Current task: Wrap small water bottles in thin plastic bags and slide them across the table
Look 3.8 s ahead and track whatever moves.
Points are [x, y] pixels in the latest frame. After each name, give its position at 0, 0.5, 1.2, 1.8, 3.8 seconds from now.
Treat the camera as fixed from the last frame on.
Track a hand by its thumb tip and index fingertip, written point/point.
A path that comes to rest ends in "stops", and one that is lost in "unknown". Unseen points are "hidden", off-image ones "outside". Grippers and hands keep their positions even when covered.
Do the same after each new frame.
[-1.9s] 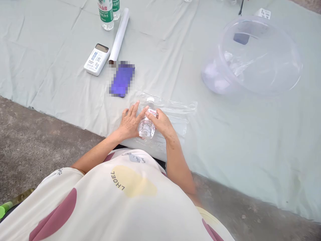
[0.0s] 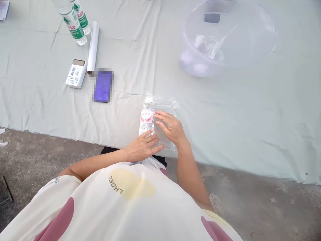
small water bottle with red and white label: [147, 118] [166, 122] [178, 121] [174, 118] [162, 42]
thin clear plastic bag: [160, 122] [167, 119] [176, 121] [173, 116] [161, 45]
left hand: [153, 147]/[162, 147] [176, 170]/[178, 171] [165, 127]/[171, 126] [174, 125]/[167, 110] [154, 115]/[160, 119]
right hand: [159, 120]/[153, 117] [164, 123]/[165, 118] [167, 131]/[176, 120] [172, 126]/[171, 117] [155, 28]/[164, 11]

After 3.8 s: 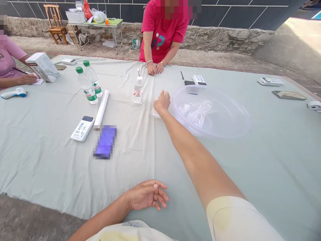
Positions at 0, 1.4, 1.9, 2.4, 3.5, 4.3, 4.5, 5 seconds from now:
small water bottle with red and white label: [160, 107] [177, 87] [177, 87] [177, 87] [177, 87] hidden hidden hidden
thin clear plastic bag: [159, 108] [177, 87] [177, 87] [177, 87] [177, 87] hidden hidden hidden
small water bottle with red and white label: [138, 91] [137, 170] [128, 169] stops
thin clear plastic bag: [199, 112] [199, 112] [205, 113] [226, 119] [177, 196] [168, 207] [166, 210] [167, 200]
left hand: [159, 184]/[165, 189] [145, 183]/[138, 162] [135, 177]/[126, 159] [138, 200]/[139, 198] [164, 188]/[166, 187] [144, 179]/[145, 184] [145, 184]/[146, 187] [138, 209]/[139, 192]
right hand: [154, 99]/[159, 90] [167, 156]/[161, 152] [195, 127]/[199, 122] [230, 130]/[235, 116] [171, 194]/[169, 187] [191, 220]/[189, 220] [173, 202]/[161, 194] [164, 174]/[160, 156]

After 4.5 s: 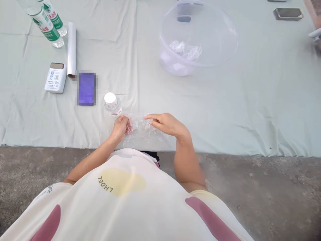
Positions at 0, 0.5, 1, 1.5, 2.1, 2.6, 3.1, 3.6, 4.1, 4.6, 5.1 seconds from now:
small water bottle with red and white label: [113, 104] [113, 104] [113, 104] [113, 104] [110, 99] [152, 138] [135, 123] [130, 121] stops
thin clear plastic bag: [146, 129] [148, 126] [148, 123] [151, 121] [154, 120] [155, 115] [150, 119] [146, 117] [150, 120] stops
left hand: [130, 117]/[130, 120] [125, 133]/[125, 123] [134, 142]/[140, 121] [134, 143]/[137, 117] [136, 144]/[137, 117] [135, 145]/[139, 115] [135, 143]/[135, 113] [123, 131]/[118, 119] [122, 133]/[123, 135] [136, 136]/[127, 124] [129, 136]/[124, 125]
right hand: [151, 122]/[142, 121] [146, 108]/[142, 95] [162, 98]/[161, 89] [173, 137]/[167, 132] [106, 112]/[108, 97] [156, 138]/[154, 139] [134, 121]/[135, 124] [128, 121]/[135, 116] [127, 120]/[137, 112] [136, 112]/[138, 107] [150, 85]/[145, 88]

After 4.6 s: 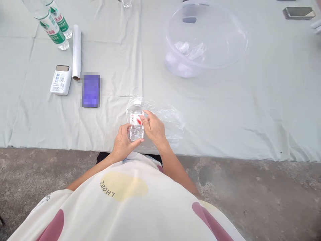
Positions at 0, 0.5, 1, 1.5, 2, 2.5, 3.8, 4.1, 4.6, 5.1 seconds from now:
small water bottle with red and white label: [136, 121] [135, 123] [137, 123] [136, 122] [128, 111] [140, 115] [164, 126] [170, 130] [165, 126] [147, 106]
thin clear plastic bag: [158, 122] [155, 122] [153, 125] [153, 127] [146, 117] [150, 121] [166, 124] [171, 128] [166, 125] [147, 106]
left hand: [140, 139]/[132, 127] [133, 139]/[128, 128] [133, 140]/[131, 130] [131, 138]/[130, 132] [127, 121]/[127, 114] [144, 137]/[147, 134] [165, 142]/[155, 129] [164, 150]/[163, 134] [156, 143]/[159, 124] [133, 103]/[142, 103]
right hand: [141, 115]/[143, 109] [154, 87]/[150, 90] [141, 92]/[139, 94] [140, 99]/[141, 98] [148, 86]/[148, 86] [158, 96]/[154, 98] [167, 131]/[171, 130] [172, 131]/[175, 136] [178, 123]/[184, 107] [142, 109]/[153, 95]

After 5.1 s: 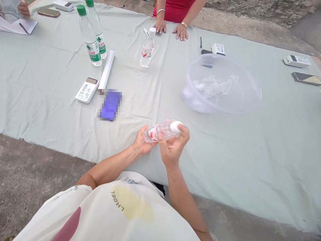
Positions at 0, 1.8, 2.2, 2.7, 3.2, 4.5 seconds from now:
small water bottle with red and white label: [161, 131] [171, 71] stops
thin clear plastic bag: [161, 131] [172, 69] stops
thin clear plastic bag: [213, 86] [238, 76] [211, 108] [158, 147] [157, 153] [166, 153]
left hand: [147, 124]/[156, 127] [162, 134]/[165, 136] [159, 130]/[166, 134] [156, 134]/[152, 134] [148, 136]/[143, 137] [158, 143]/[156, 143]
right hand: [159, 136]/[175, 127] [253, 70]/[250, 72] [208, 113]/[204, 116] [159, 162]/[154, 159] [166, 145]/[161, 146] [181, 125]/[177, 126]

